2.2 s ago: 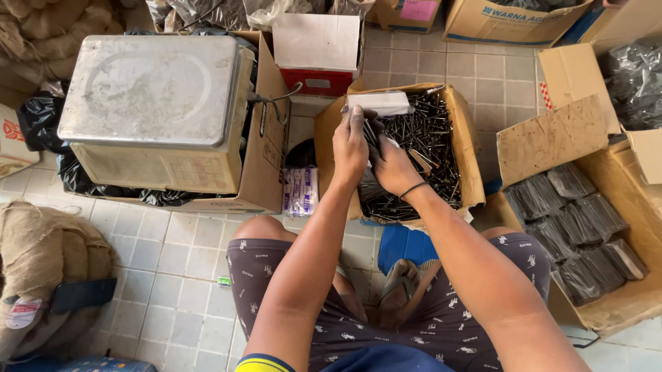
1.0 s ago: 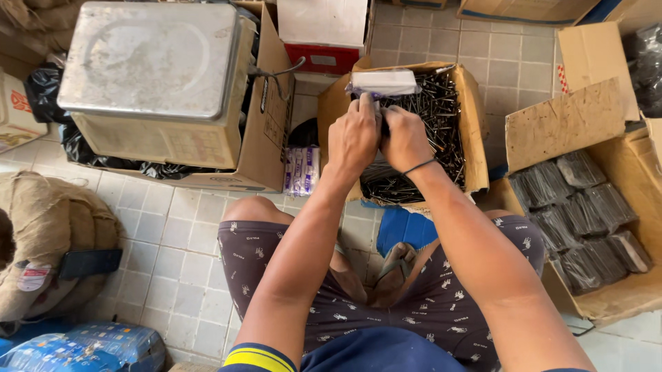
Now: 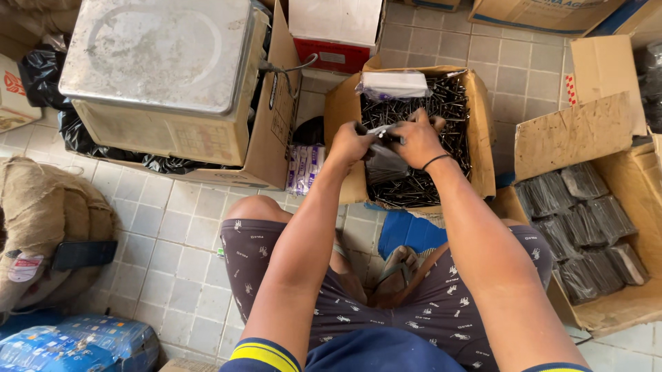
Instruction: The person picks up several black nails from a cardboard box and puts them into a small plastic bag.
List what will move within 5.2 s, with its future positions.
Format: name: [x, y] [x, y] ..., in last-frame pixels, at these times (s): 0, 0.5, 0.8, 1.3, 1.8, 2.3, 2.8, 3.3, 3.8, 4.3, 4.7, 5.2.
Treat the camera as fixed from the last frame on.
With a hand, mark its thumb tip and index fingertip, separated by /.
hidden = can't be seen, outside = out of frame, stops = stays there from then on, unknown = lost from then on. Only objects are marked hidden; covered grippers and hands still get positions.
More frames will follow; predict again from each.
small clear plastic bag: [384, 151] [384, 159] [389, 156] [390, 156] [352, 124] [64, 246] [75, 320] [9, 188] outside [110, 17] [126, 35] [126, 57]
handful of black nails: hidden hidden hidden [387, 173] [351, 155] [120, 271] [114, 342] [67, 227] [58, 11] [139, 62] [143, 69] [147, 61]
left hand: [385, 136]/[374, 136] [393, 145]/[386, 140] [400, 143]/[390, 136] [390, 135]/[382, 130] [337, 98]/[325, 94] [12, 200]/outside [15, 308]/outside outside outside outside [85, 4]/outside [110, 46]/[100, 25]
right hand: [378, 143]/[383, 143] [390, 151]/[389, 154] [406, 155]/[404, 153] [408, 142]/[411, 136] [396, 93]/[413, 97] [132, 146]/[149, 134] [106, 242]/[102, 231] [38, 111]/[20, 113] outside outside outside [165, 55]/[151, 56]

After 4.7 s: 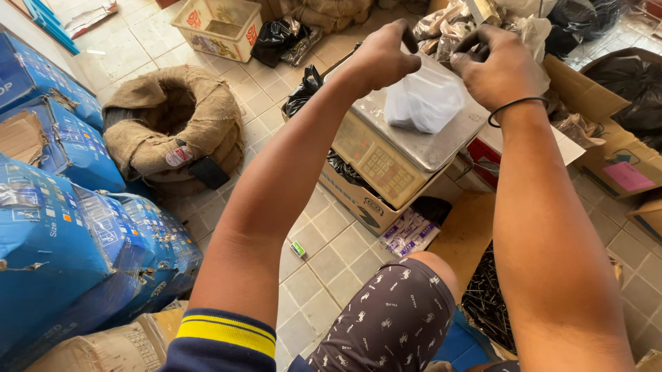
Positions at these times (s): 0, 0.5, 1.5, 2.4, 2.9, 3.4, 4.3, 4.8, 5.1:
small clear plastic bag: [424, 98] [412, 112] [410, 114] [409, 118] [413, 120] [411, 110] [416, 136] stops
handful of black nails: [412, 121] [411, 114] [409, 103] [410, 106] [408, 103] [411, 106] [417, 111] stops
small bunch of a few black nails: hidden hidden hidden hidden hidden hidden [417, 125] [515, 152] [539, 265]
left hand: [416, 67]/[417, 56] [405, 96]/[407, 79] [385, 90]/[381, 91] [385, 99]/[380, 99] [381, 88]/[379, 88] [396, 66]/[394, 69] [390, 77]/[389, 80] [392, 85]/[390, 88] [392, 86]/[389, 90]
right hand: [455, 65]/[458, 61] [434, 123]/[416, 113] [429, 138]/[432, 98] [421, 143]/[428, 113] [427, 130]/[437, 106] [455, 123]/[431, 108] [471, 120]/[436, 114] [537, 163]/[522, 157] [548, 278]/[549, 271]

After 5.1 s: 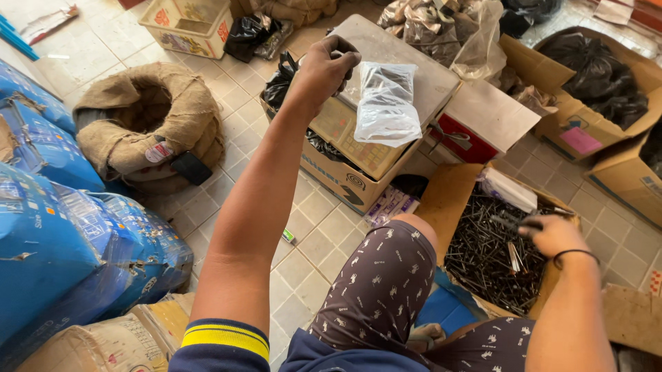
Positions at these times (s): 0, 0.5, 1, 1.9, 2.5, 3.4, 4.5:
small clear plastic bag: [387, 103] [387, 103] [382, 93] [382, 94] [385, 100] [385, 100] [374, 95]
single black nail: hidden hidden hidden hidden [422, 97] [520, 235] hidden
left hand: [361, 61]/[359, 65] [365, 68]/[363, 70] [351, 72]/[349, 76] [351, 78]/[351, 76] [355, 82]/[357, 82] [364, 70]/[362, 73] [363, 91]/[361, 91]
right hand: [517, 233]/[518, 227] [395, 149]/[396, 146] [388, 128]/[401, 84] [401, 116]/[397, 92] [429, 112]/[433, 95] [518, 248]/[521, 252] [390, 105]/[387, 80]

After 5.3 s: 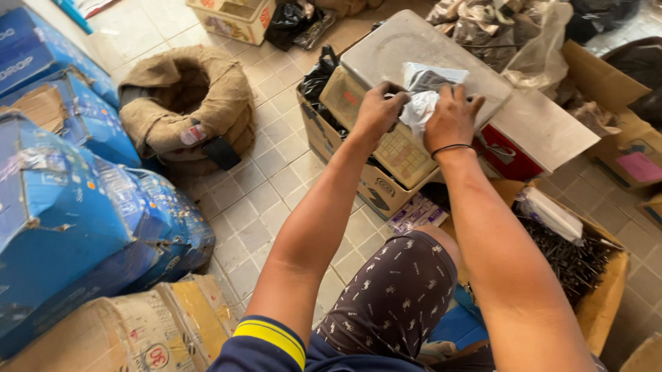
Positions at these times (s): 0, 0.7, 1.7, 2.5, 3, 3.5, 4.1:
small clear plastic bag: [426, 95] [426, 98] [431, 105] [436, 98] [549, 74] outside [600, 279]
handful of black nails: [433, 81] [436, 82] [437, 85] [441, 82] [495, 138] [576, 250] [571, 297]
left hand: [414, 94]/[414, 92] [397, 81]/[396, 80] [437, 168]/[435, 158] [417, 108]/[419, 97] outside outside [588, 227]/[590, 229]
right hand: [437, 106]/[438, 96] [426, 115]/[431, 93] [550, 262]/[557, 258] [440, 111]/[446, 103] outside [561, 264]/[603, 215] [628, 268]/[625, 275]

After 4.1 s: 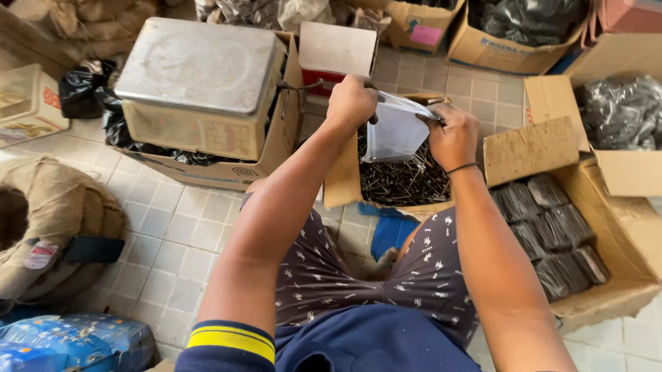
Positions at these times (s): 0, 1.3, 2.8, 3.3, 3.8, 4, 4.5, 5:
small clear plastic bag: [395, 129] [404, 139] [399, 155] [397, 154] [398, 151] [398, 154] [395, 150] [401, 147]
left hand: [372, 99]/[380, 100] [393, 167]/[393, 158] [374, 143]/[384, 130] [396, 140]/[379, 137] [399, 151]/[391, 139] [398, 154]/[388, 146] [391, 153]/[383, 148] [393, 161]/[392, 140]
right hand: [416, 109]/[419, 115] [425, 130]/[426, 112] [402, 155]/[411, 149] [400, 157]/[415, 152] [404, 140]/[417, 136] [406, 154]/[410, 141] [398, 158]/[413, 147] [398, 160]/[406, 154]

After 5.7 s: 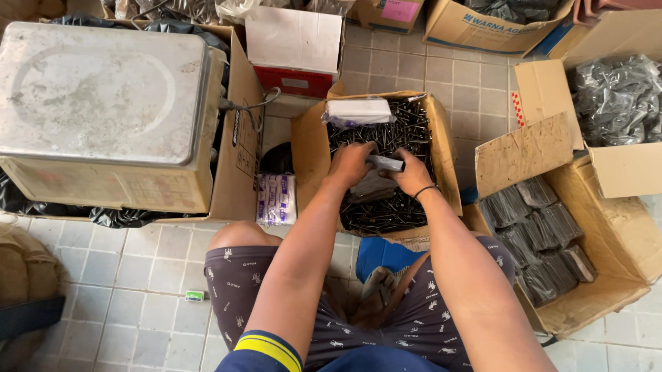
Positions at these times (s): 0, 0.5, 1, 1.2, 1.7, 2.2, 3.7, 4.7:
small clear plastic bag: [386, 163] [387, 164] [386, 165] [381, 165] [384, 163] [371, 168] stops
left hand: [380, 167]/[384, 148] [383, 170]/[385, 149] [378, 173]/[380, 157] [372, 165]/[375, 150] [383, 167]/[383, 154] [377, 152]/[380, 149] [381, 150]/[372, 155] [368, 171]/[366, 163]
right hand: [374, 173]/[388, 164] [391, 169]/[403, 170] [389, 157]/[402, 153] [382, 173]/[399, 162] [380, 175]/[391, 166] [390, 180]/[375, 174] [381, 175]/[380, 164] [372, 169]/[379, 159]

